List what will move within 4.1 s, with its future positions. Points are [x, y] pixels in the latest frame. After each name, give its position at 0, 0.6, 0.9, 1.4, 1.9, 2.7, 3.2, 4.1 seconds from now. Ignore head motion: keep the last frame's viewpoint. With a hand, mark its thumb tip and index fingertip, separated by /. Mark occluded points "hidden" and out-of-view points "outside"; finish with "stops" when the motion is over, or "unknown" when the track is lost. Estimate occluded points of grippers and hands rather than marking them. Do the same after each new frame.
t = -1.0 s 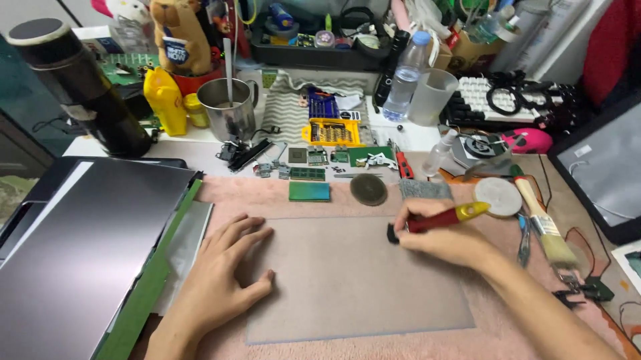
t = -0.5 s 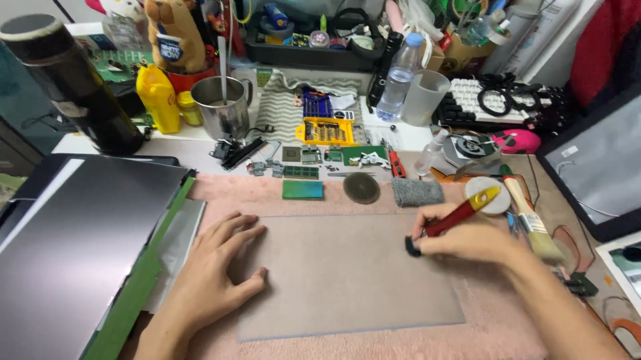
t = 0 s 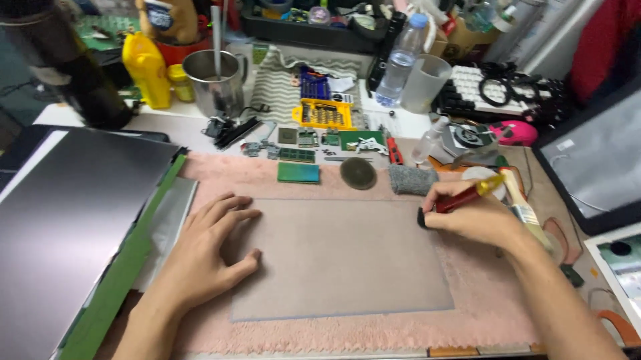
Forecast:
red and gold handled brush: [461, 199] [281, 224] [284, 219] [283, 226] [305, 212] [331, 218] [351, 211] [357, 216]
left hand: [257, 256]/[260, 216] [231, 221]/[257, 215] [233, 219]/[256, 212] [240, 229]/[255, 212] [240, 233]/[255, 210] [246, 232]/[256, 211] stops
right hand: [430, 221]/[427, 221] [229, 245]/[237, 234] [244, 243]/[256, 236] [241, 264]/[255, 254] [275, 246]/[280, 241] [290, 244]/[295, 238] [313, 243]/[320, 239] [322, 237]/[325, 234]

